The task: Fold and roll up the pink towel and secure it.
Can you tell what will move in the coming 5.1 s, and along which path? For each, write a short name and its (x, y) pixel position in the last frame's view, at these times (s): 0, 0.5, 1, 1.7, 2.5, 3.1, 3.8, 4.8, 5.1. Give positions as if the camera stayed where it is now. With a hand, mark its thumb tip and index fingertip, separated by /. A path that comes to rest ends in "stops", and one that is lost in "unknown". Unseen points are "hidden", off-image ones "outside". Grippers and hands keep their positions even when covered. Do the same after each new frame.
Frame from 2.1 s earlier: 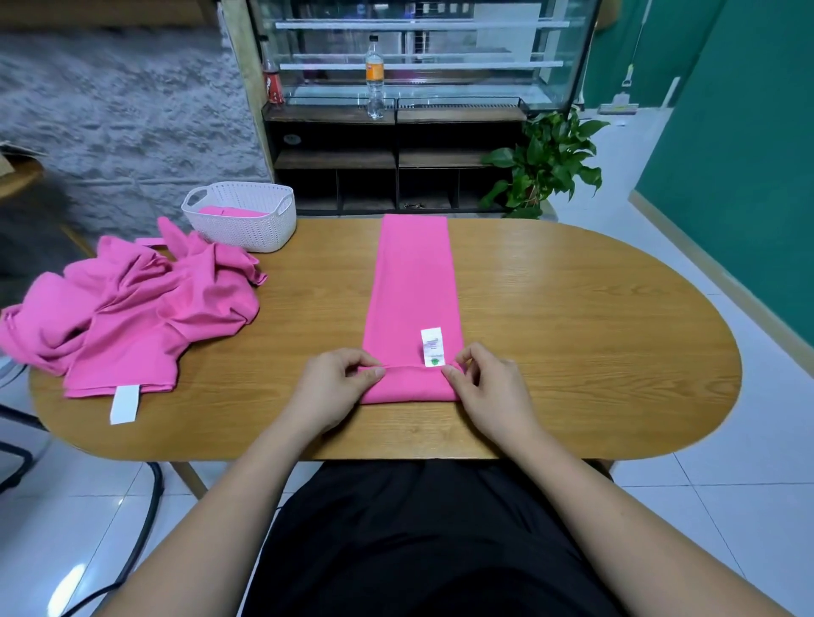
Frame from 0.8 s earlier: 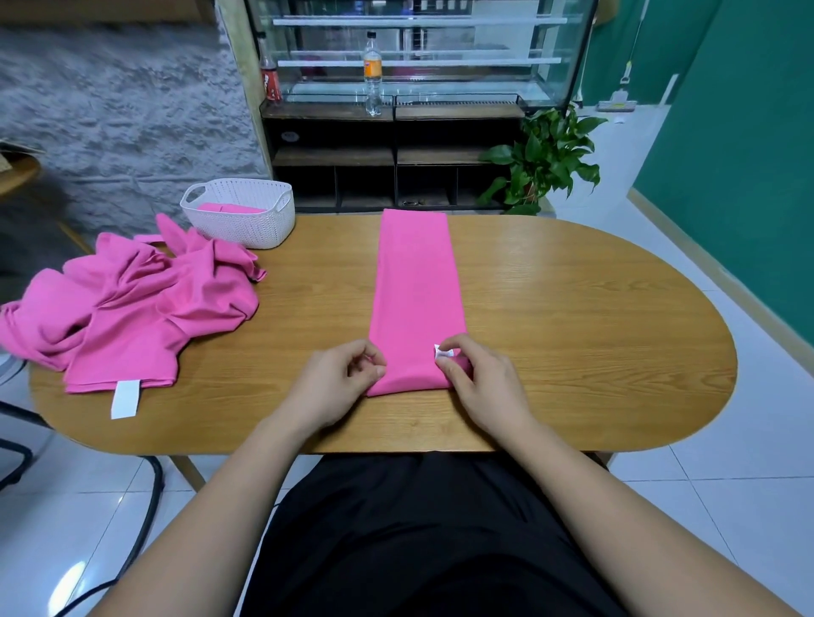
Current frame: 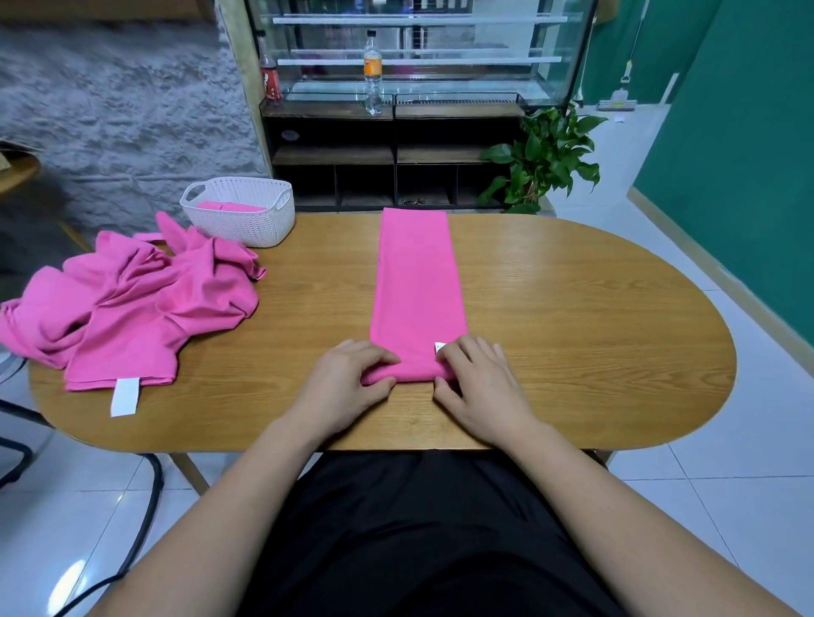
left hand: (393, 380)/(395, 362) (393, 367)/(394, 359) (397, 384)/(396, 359) (391, 357)/(389, 361) (398, 361)/(393, 349) (400, 366)/(387, 351) (378, 344)/(377, 357) (386, 350)/(390, 351) (395, 360)/(389, 337)
right hand: (439, 379)/(445, 364) (449, 358)/(449, 354) (437, 380)/(446, 363) (438, 367)/(442, 352) (435, 373)/(448, 343) (436, 364)/(446, 357) (436, 370)/(445, 347) (434, 376)/(447, 337) (443, 358)/(455, 340)

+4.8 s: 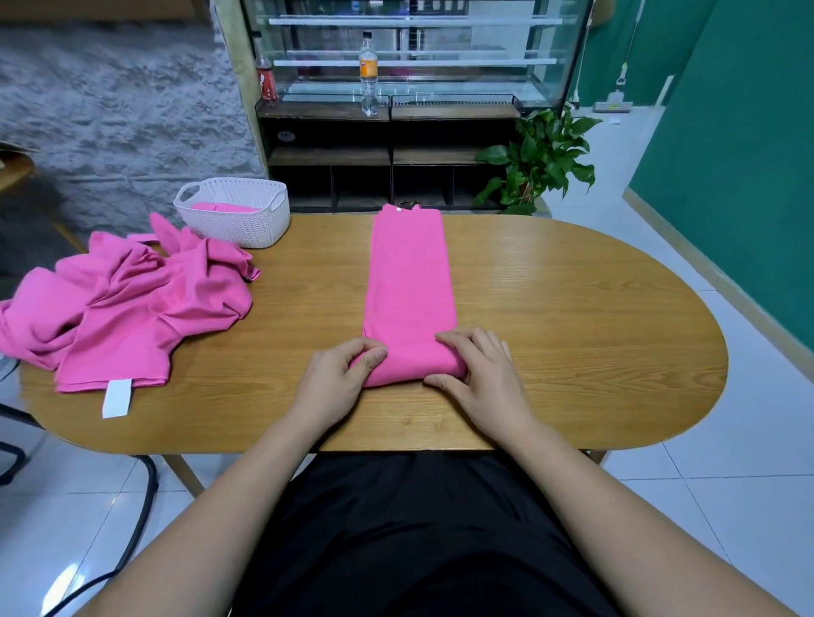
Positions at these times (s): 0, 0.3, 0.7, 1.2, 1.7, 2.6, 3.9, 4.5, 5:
pink towel with hanging loop: (411, 302) (412, 303) (415, 305) (412, 305) (416, 308) (414, 314) (406, 325) (417, 325) (406, 332)
left hand: (380, 350)/(384, 352) (389, 360)/(383, 338) (396, 376)/(381, 348) (400, 377)/(384, 345) (392, 361)/(382, 348) (405, 383)/(387, 341) (366, 332)/(362, 359) (401, 380)/(384, 341) (387, 355)/(375, 347)
right hand: (427, 376)/(441, 338) (436, 359)/(449, 340) (442, 353)/(455, 348) (427, 370)/(436, 347) (433, 366)/(447, 335) (434, 358)/(444, 335) (420, 383)/(430, 342) (429, 365)/(445, 342) (420, 389)/(435, 342)

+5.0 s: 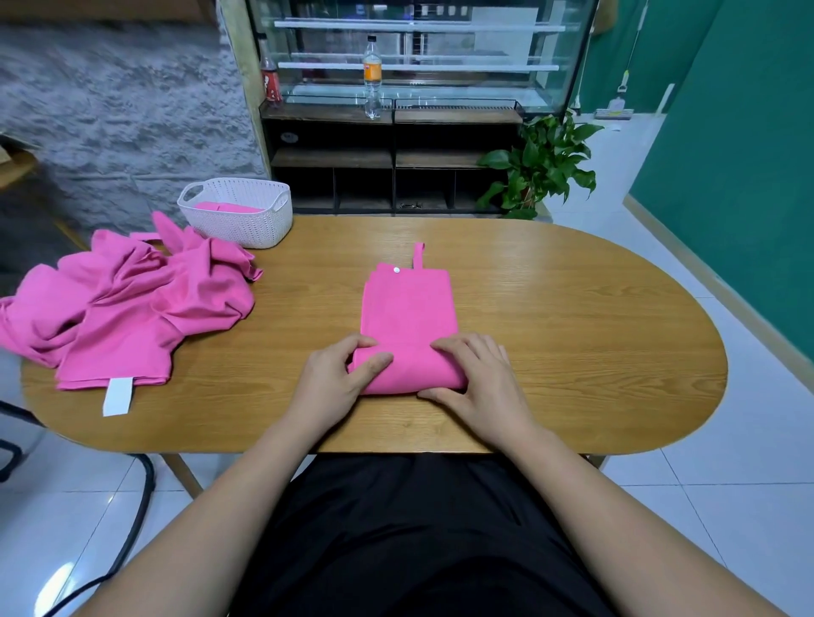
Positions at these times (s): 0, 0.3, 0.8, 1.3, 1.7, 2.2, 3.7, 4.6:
pink towel with hanging loop: (408, 335) (416, 337) (410, 345) (415, 345) (411, 350) (414, 352) (417, 364) (416, 363)
left hand: (389, 357)/(377, 349) (404, 387)/(384, 335) (388, 347)/(371, 373) (412, 402)/(393, 343) (402, 371)/(385, 350) (406, 393)/(389, 344) (409, 393)/(389, 341) (416, 401)/(389, 330)
right hand: (421, 391)/(437, 345) (428, 376)/(440, 347) (427, 375)/(442, 346) (440, 358)/(446, 342) (430, 372)/(443, 342) (438, 360)/(445, 340) (435, 359)/(450, 350) (425, 384)/(444, 354)

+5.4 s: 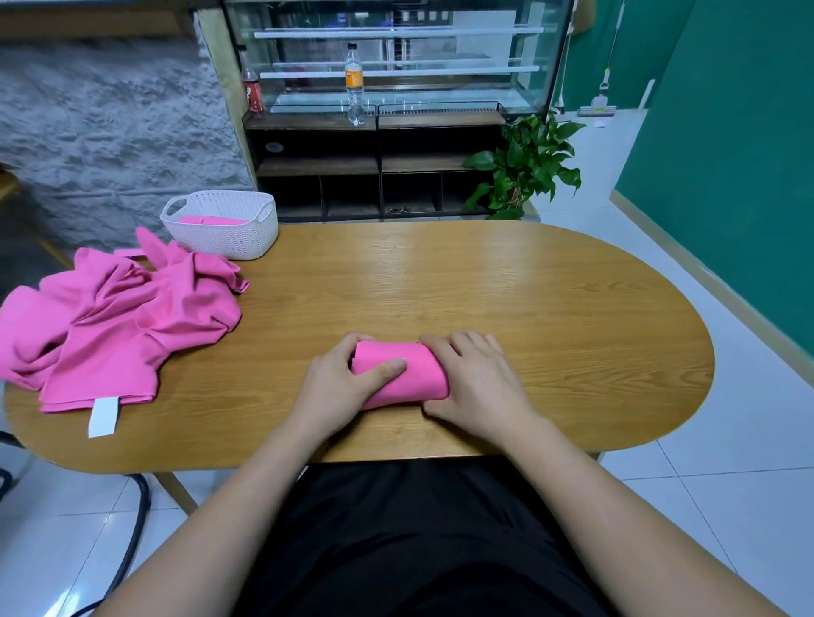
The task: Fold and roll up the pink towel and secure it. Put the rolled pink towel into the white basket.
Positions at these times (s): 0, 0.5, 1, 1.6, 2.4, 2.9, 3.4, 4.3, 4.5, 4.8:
pink towel with hanging loop: (402, 374) (446, 331) (447, 338) (452, 335) (450, 329) (440, 330) (437, 329) (404, 293) (382, 292) (371, 270)
left hand: (402, 361)/(379, 349) (426, 347)/(411, 313) (410, 371)/(404, 358) (420, 368)/(407, 374) (422, 392)/(416, 360) (434, 411)/(412, 348) (443, 401)/(399, 338) (387, 334)/(363, 294) (345, 298)/(332, 278) (318, 240)/(276, 216)
right hand: (427, 402)/(425, 340) (424, 358)/(451, 327) (421, 361)/(444, 326) (430, 355)/(457, 324) (425, 341)/(458, 324) (415, 350)/(454, 326) (414, 359)/(423, 337) (425, 281)/(436, 275) (417, 302)/(413, 288) (394, 285)/(387, 285)

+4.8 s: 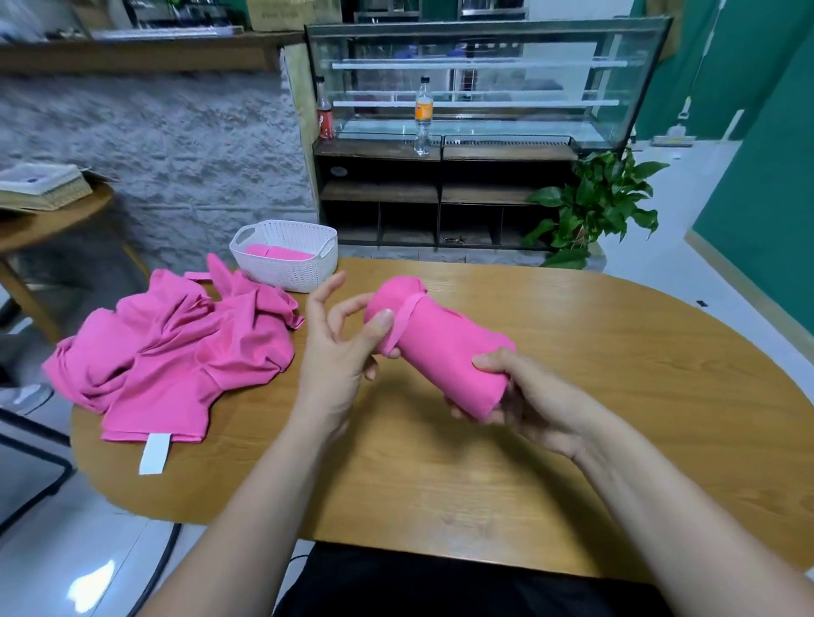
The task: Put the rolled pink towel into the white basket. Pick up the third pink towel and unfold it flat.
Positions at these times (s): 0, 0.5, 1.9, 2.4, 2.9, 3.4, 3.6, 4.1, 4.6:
pink towel with hanging loop: (439, 346) (398, 290) (290, 228) (278, 231) (282, 237) (290, 237) stops
left hand: (387, 313)/(345, 277) (322, 248)/(329, 247) (273, 213)/(261, 209) (271, 250)/(263, 222) (271, 248)/(273, 249) (271, 248)/(275, 235) (274, 245)/(281, 240) (240, 264)/(240, 260) (194, 331)/(189, 315)
right hand: (465, 369)/(453, 358) (433, 302)/(397, 325) (300, 243)/(311, 223) (297, 240)/(283, 228) (295, 244)/(296, 251) (294, 245)/(314, 248) (290, 249)/(317, 254) (272, 277)/(272, 273) (260, 302)/(261, 300)

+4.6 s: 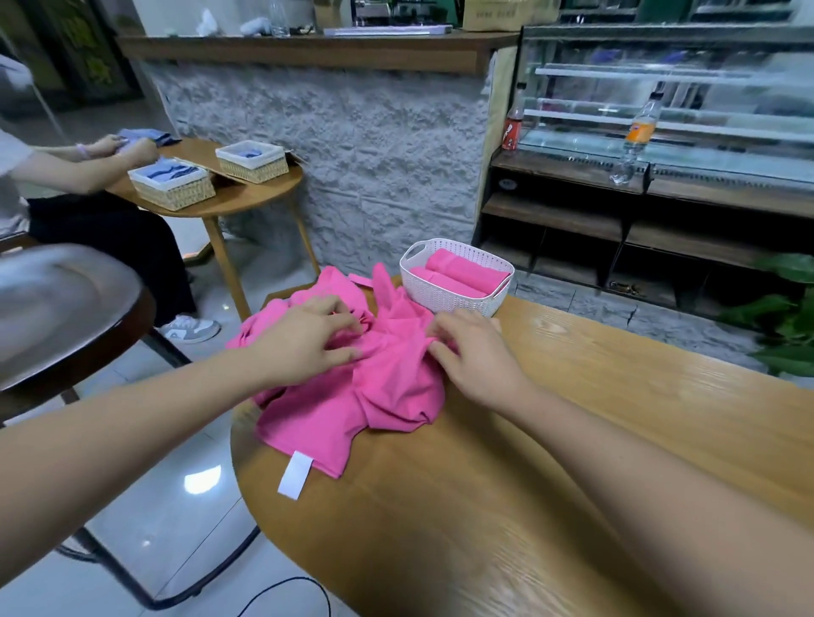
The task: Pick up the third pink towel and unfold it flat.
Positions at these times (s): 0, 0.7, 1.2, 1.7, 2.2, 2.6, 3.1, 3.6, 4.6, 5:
pink towel with white tag: (366, 375) (385, 379) (389, 364) (429, 313) (476, 282) (548, 283) (688, 394) (692, 404) (690, 389) (775, 379)
left hand: (360, 356)/(357, 336) (412, 377)/(413, 353) (468, 303)/(444, 278) (449, 233)/(451, 218) (449, 10)/(450, 59) outside outside outside outside (810, 177)/(804, 199)
right hand: (431, 345)/(433, 343) (440, 392)/(452, 364) (473, 306)/(492, 299) (531, 171)/(551, 170) (641, 39)/(652, 50) outside outside outside outside outside

